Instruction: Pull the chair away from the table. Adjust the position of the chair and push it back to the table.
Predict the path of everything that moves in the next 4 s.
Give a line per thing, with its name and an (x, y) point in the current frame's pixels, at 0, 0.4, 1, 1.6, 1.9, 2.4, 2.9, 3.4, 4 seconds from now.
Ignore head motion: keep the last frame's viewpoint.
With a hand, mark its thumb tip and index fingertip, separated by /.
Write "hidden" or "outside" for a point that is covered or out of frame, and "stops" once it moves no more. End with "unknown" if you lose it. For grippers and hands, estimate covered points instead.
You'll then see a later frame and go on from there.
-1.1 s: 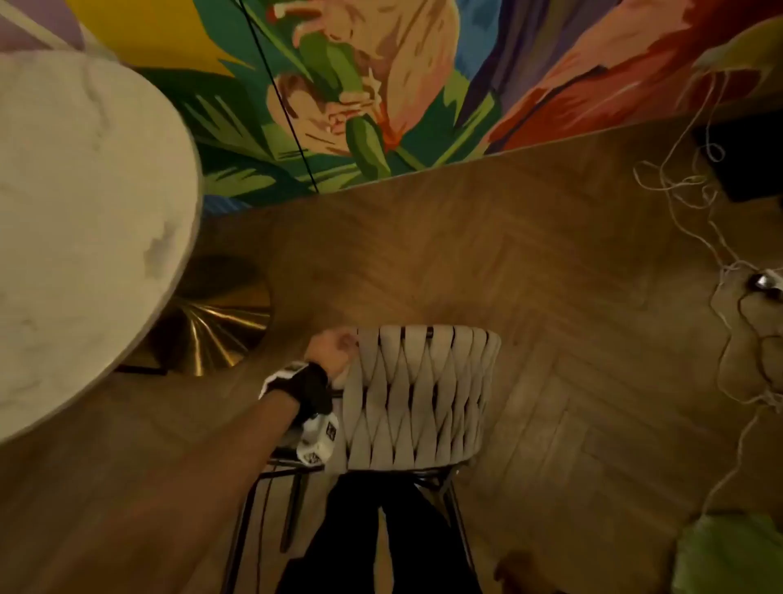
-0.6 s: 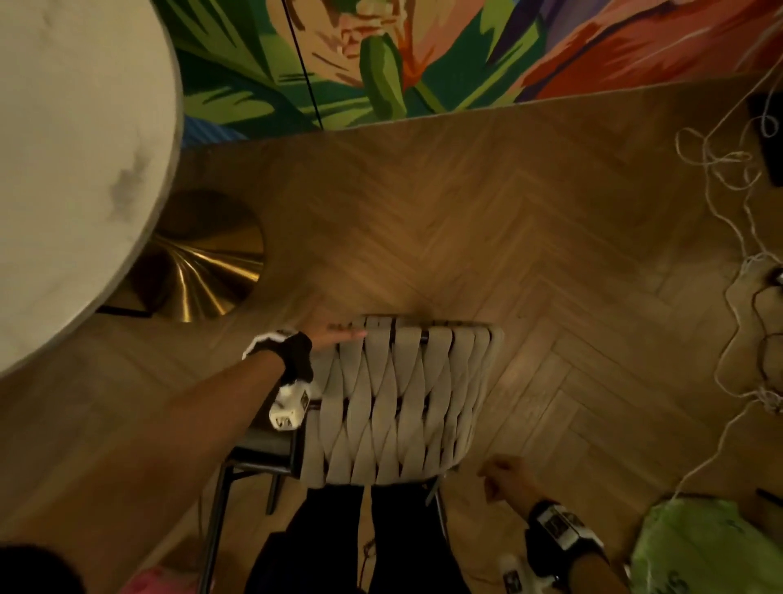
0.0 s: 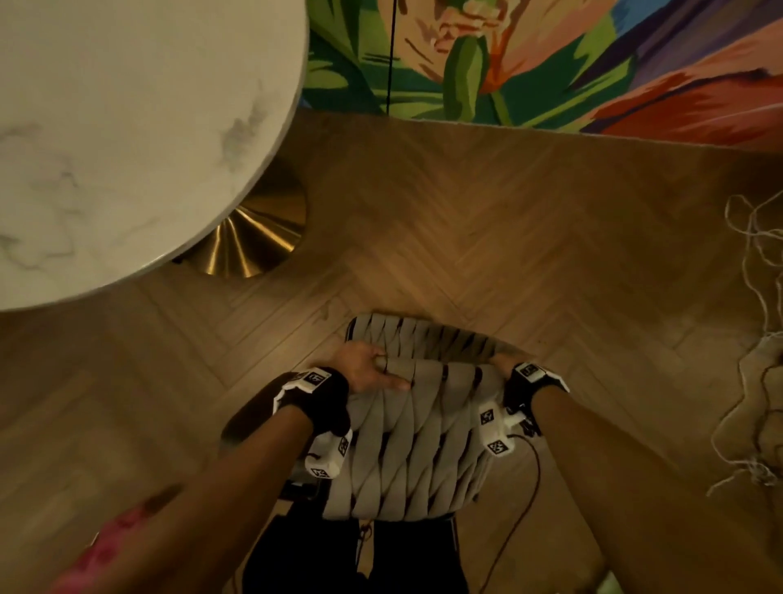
gray chair with woven backrest: (385, 423) (395, 390) (451, 259) (427, 339) (436, 341) (444, 348) (430, 301) (448, 241) (490, 146)
left hand: (413, 388)/(397, 376) (424, 378)/(405, 360) (377, 388)/(378, 360) (291, 412)/(293, 420) (289, 437)/(293, 446) (309, 481)/(288, 471) (308, 432)/(304, 424) (339, 362)/(337, 343) (325, 424)/(333, 435)
right hand: (482, 354)/(503, 363) (529, 332)/(540, 330) (535, 368)/(550, 365) (491, 479)/(488, 475) (516, 504)/(507, 506) (550, 467)/(540, 467) (528, 435)/(527, 445) (574, 341)/(564, 346) (659, 200)/(628, 200)

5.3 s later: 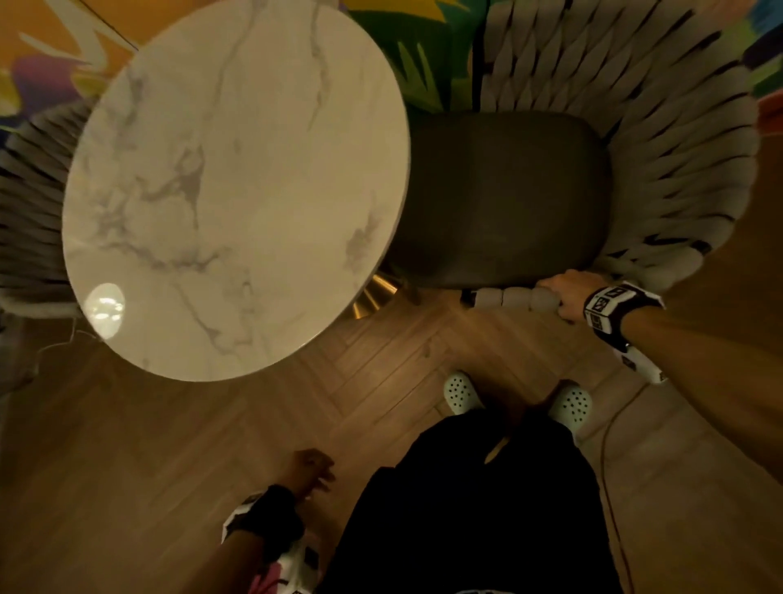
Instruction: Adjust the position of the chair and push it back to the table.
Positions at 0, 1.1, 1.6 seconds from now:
gray chair with woven backrest: (557, 184) (537, 203) (522, 206)
left hand: (325, 465)/(330, 473) (498, 345)/(496, 327) (473, 339)/(480, 327)
right hand: (558, 306)/(536, 298) (653, 287)/(670, 277) (632, 286)/(647, 277)

